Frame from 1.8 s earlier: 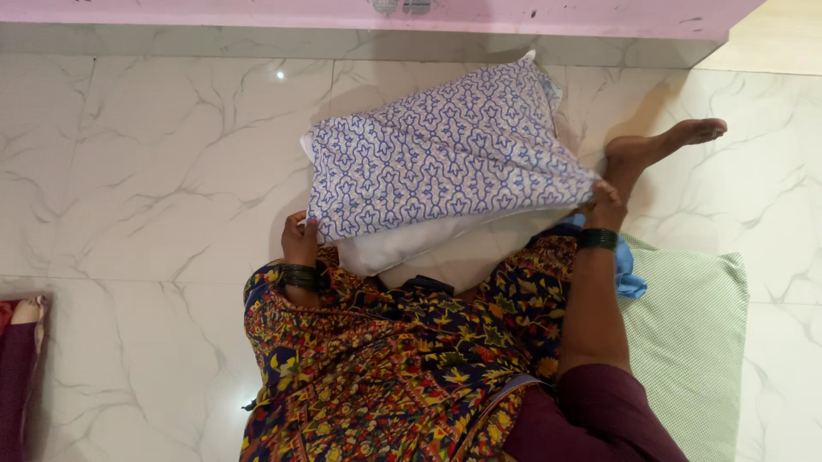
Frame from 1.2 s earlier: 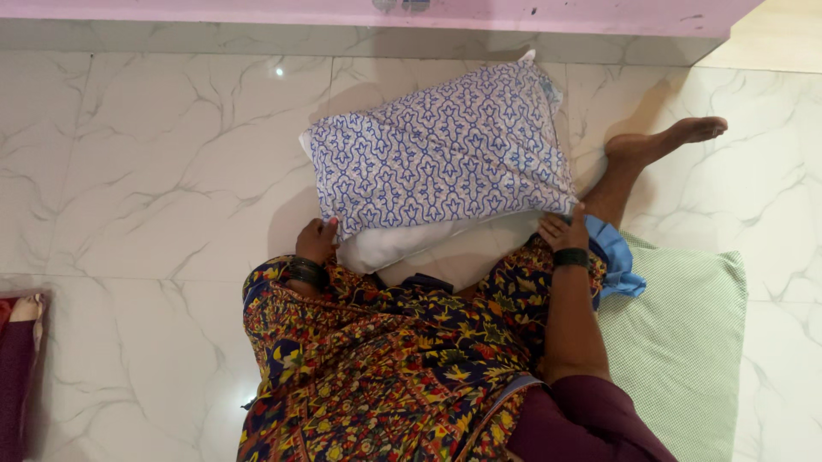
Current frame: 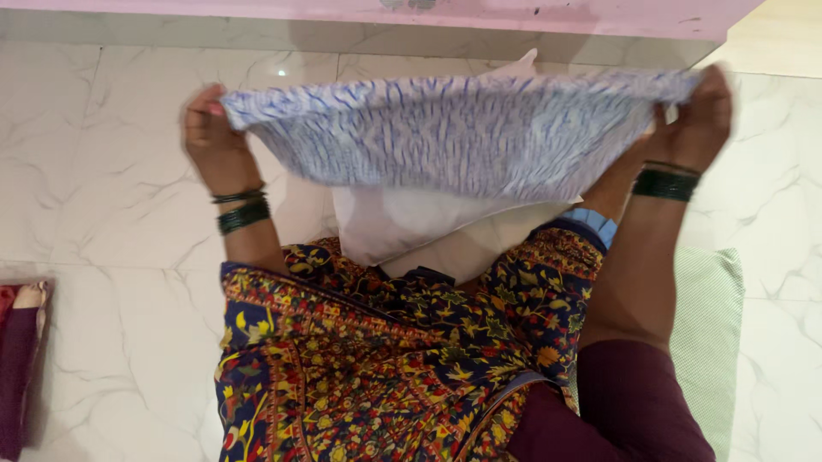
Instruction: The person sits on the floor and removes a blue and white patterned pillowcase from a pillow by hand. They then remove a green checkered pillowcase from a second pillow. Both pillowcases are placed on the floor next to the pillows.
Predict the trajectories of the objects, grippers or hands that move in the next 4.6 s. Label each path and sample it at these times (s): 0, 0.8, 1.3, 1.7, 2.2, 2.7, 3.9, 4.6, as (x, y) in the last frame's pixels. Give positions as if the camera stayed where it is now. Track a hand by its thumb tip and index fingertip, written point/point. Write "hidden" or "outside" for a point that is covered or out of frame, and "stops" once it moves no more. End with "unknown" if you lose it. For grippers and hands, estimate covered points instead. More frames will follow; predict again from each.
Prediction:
blue and white patterned pillowcase: (456, 131) (453, 192) (445, 150) (442, 151) (440, 157) (435, 171) (455, 212) (439, 149)
left hand: (214, 104)/(213, 96) (310, 273)/(319, 268) (312, 148)/(291, 132) (436, 161)/(421, 127) (393, 162)/(360, 142) (384, 165)/(360, 142) (265, 185)/(259, 166) (400, 138)/(393, 115)
right hand: (725, 89)/(723, 71) (639, 233)/(640, 224) (621, 118)/(623, 106) (457, 151)/(469, 126) (506, 134)/(533, 113) (526, 166)/(552, 154) (655, 200)/(647, 186) (487, 128)/(482, 119)

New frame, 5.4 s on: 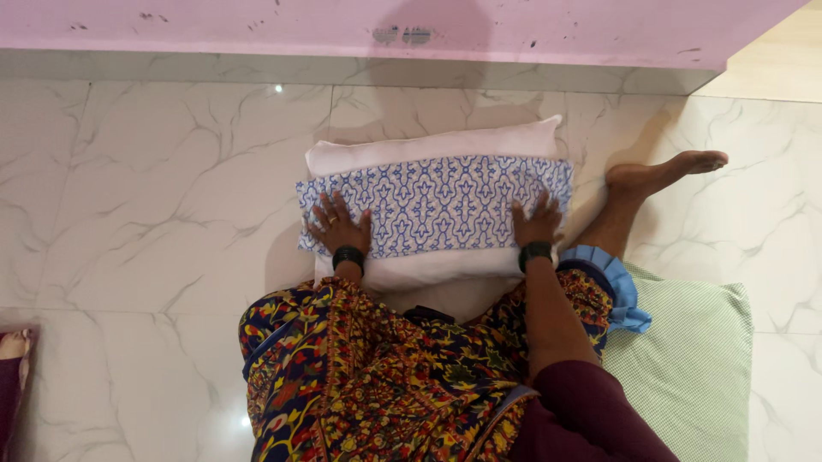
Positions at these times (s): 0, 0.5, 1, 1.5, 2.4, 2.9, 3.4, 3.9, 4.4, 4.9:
blue and white patterned pillowcase: (437, 205) (431, 208) (433, 218) (452, 238) (439, 206) (472, 154) (448, 211) (457, 211) (457, 224) (456, 222)
white pillow: (434, 205) (431, 215) (433, 231) (452, 254) (442, 228) (472, 175) (452, 214) stops
left hand: (366, 211)/(334, 194) (329, 215)/(309, 233) (328, 223)/(321, 244) (338, 238)/(329, 248) (298, 207)/(311, 192) (306, 146)/(313, 138) (346, 220)/(323, 201) (449, 198)/(433, 161) (437, 222)/(426, 192) (419, 223)/(399, 196)
right hand: (513, 204)/(545, 190) (523, 230)/(550, 217) (531, 243)/(545, 237) (567, 269)/(583, 266) (585, 249)/(575, 244) (629, 213)/(618, 216) (547, 253)/(567, 248) (523, 203)/(530, 186) (487, 219)/(507, 195) (526, 216)/(552, 203)

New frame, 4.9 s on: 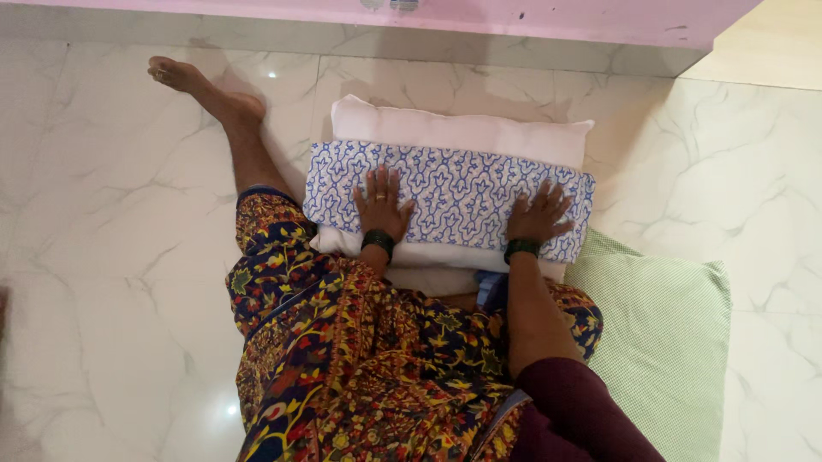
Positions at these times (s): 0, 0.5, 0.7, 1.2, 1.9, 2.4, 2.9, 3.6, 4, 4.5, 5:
blue and white patterned pillowcase: (450, 199) (447, 191) (449, 190) (444, 191) (526, 198) (476, 189) (469, 199) (468, 198) (553, 208) (457, 195) (465, 185)
left hand: (409, 199)/(389, 170) (314, 185)/(291, 181) (310, 180)/(296, 175) (313, 169)/(311, 170) (399, 177)/(399, 165) (458, 170)/(448, 142) (444, 203)/(427, 168) (372, 211)/(348, 189) (373, 214)/(352, 193) (367, 213)/(349, 193) (456, 174)/(449, 141)
right hand: (524, 196)/(551, 182) (602, 222)/(585, 225) (596, 221)/(583, 221) (584, 224)/(585, 214) (595, 155)/(602, 139) (529, 148)/(533, 134) (519, 198)/(547, 181) (545, 222)/(547, 225) (635, 207)/(638, 193) (450, 198)/(450, 181) (495, 148)/(496, 138)

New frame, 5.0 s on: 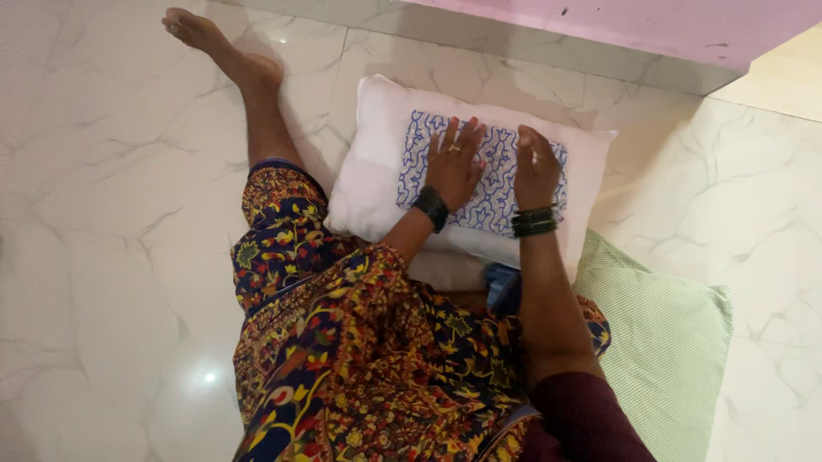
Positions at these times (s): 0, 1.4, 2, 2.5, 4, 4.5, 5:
blue and white patterned pillowcase: (485, 176) (471, 181) (466, 191) (467, 201) (477, 192) (486, 178) (481, 200)
left hand: (476, 164)/(474, 130) (437, 161)/(410, 131) (433, 173)/(407, 143) (424, 187)/(401, 154) (402, 174)/(391, 167) (411, 142)/(407, 140) (373, 164)/(369, 141)
right hand: (521, 142)/(523, 132) (515, 164)/(545, 152) (511, 175)/(543, 159) (520, 191)/(551, 177) (555, 205)/(547, 198) (560, 187)/(562, 180) (614, 215)/(611, 207)

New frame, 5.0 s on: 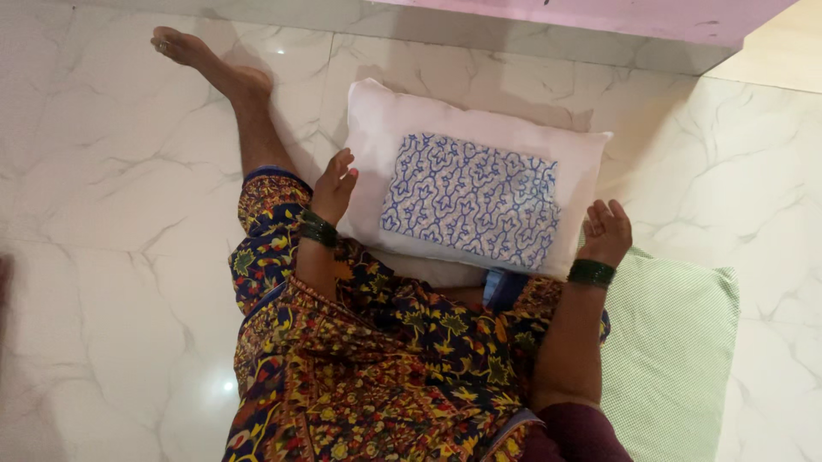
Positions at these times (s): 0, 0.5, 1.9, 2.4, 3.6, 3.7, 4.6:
blue and white patterned pillowcase: (471, 200) (468, 208) (463, 207) (468, 199) (377, 176) (314, 167) (119, 233)
white pillow: (469, 182) (469, 182) (469, 182) (469, 182) (394, 163) (333, 154) (115, 227)
left hand: (361, 171)/(356, 149) (452, 201)/(449, 166) (389, 200)/(353, 174) (412, 209)/(376, 182) (302, 180)/(284, 165) (231, 191)/(209, 177) (146, 284)/(91, 331)
right hand: (607, 207)/(603, 199) (451, 204)/(465, 177) (535, 197)/(558, 189) (539, 198)/(559, 191) (568, 205)/(568, 202) (564, 203)/(565, 201) (666, 283)/(716, 311)

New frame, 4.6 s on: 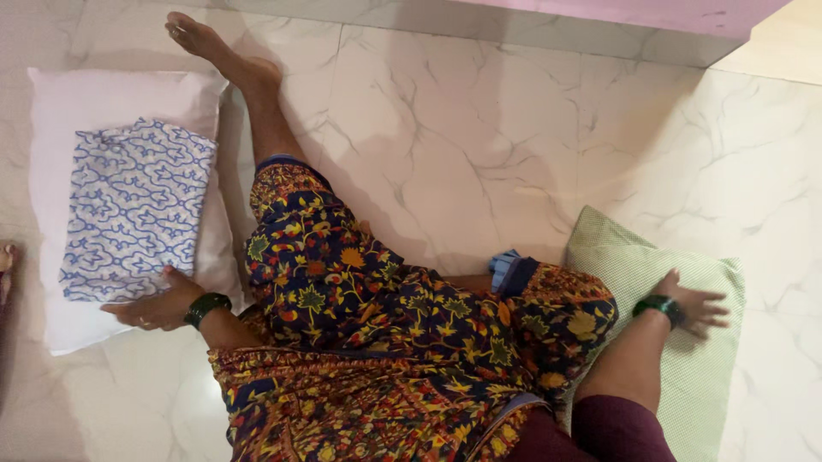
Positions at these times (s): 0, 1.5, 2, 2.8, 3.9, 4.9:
green checkered pillowcase: (661, 340) (497, 148) (469, 136) (416, 99) (417, 135) (410, 140)
white pillow: hidden (340, 105) (356, 105) hidden (514, 178) (459, 184)
left hand: (163, 261)/(111, 306) (355, 187)/(352, 173) (367, 173)/(362, 178) (365, 58)/(351, 36) (494, 218)/(475, 176) (421, 199)/(420, 181)
right hand: (673, 265)/(723, 292) (616, 174)/(602, 181) (522, 201)/(550, 179) (455, 223)/(453, 208) (506, 203)/(507, 193) (559, 194)/(545, 183)

